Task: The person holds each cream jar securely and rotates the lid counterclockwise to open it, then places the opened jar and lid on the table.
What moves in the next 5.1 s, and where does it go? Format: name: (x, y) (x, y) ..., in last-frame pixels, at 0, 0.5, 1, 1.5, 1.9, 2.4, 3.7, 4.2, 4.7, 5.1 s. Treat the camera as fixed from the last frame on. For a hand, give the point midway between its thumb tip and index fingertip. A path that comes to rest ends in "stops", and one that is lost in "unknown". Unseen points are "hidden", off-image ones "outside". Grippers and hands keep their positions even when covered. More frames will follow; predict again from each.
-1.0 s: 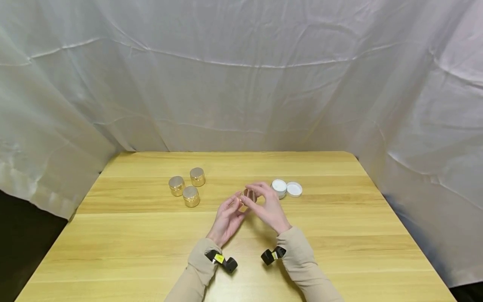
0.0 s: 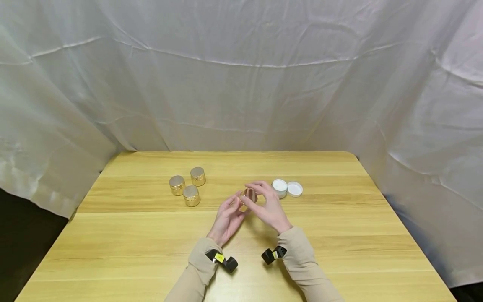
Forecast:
small gold cream jar: (243, 204) (243, 203) (242, 203) (240, 200) (239, 198) (238, 197) (240, 201) (238, 194) (238, 190) (238, 190)
left hand: (244, 195) (244, 196) (243, 194) (239, 192) (237, 191) (238, 191) (245, 199) (242, 191) (240, 187) (238, 188)
right hand: (245, 192) (246, 194) (244, 196) (251, 187) (256, 192) stops

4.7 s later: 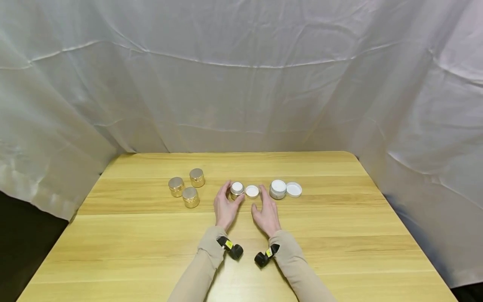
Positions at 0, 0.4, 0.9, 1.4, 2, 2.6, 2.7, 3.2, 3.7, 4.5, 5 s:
small gold cream jar: (191, 200) (191, 200) (191, 200) (190, 200) (190, 199) (192, 199) (192, 198) (198, 192) (208, 194) (228, 199) (237, 205)
gold lid with white lining: (189, 193) (189, 193) (189, 193) (188, 193) (188, 192) (191, 192) (192, 192) (195, 186) (205, 186) (230, 190) (240, 196)
left hand: (239, 188) (237, 189) (198, 193) (192, 193) (190, 194) (190, 195) (191, 194) (200, 190) (214, 192) (229, 195) (236, 198)

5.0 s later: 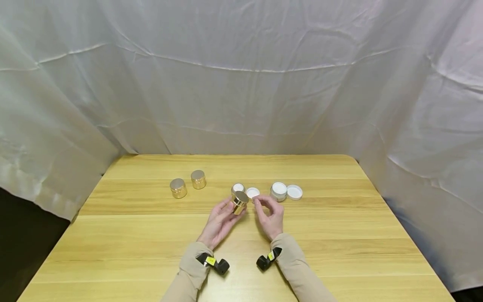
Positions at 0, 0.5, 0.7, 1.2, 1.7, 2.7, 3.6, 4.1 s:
right hand: (257, 200) (247, 205) (243, 207) stops

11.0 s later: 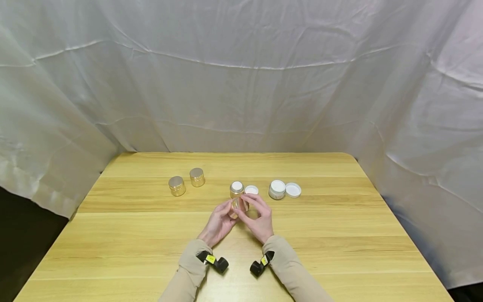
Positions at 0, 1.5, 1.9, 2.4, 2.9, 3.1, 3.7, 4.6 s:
small gold cream jar: (235, 211) (226, 202) (224, 199) (215, 195) (204, 194) (201, 193) (197, 191) (196, 192)
gold lid with white lining: (241, 204) (245, 201) (241, 202) (234, 211) (225, 212) (220, 209) (214, 197) (214, 193)
left hand: (237, 200) (224, 194) (220, 193) (215, 190) (208, 191) (205, 191) (201, 189) (196, 189)
right hand: (240, 205) (247, 199) (243, 205) (233, 211) (225, 211) (220, 207) (215, 194) (221, 205)

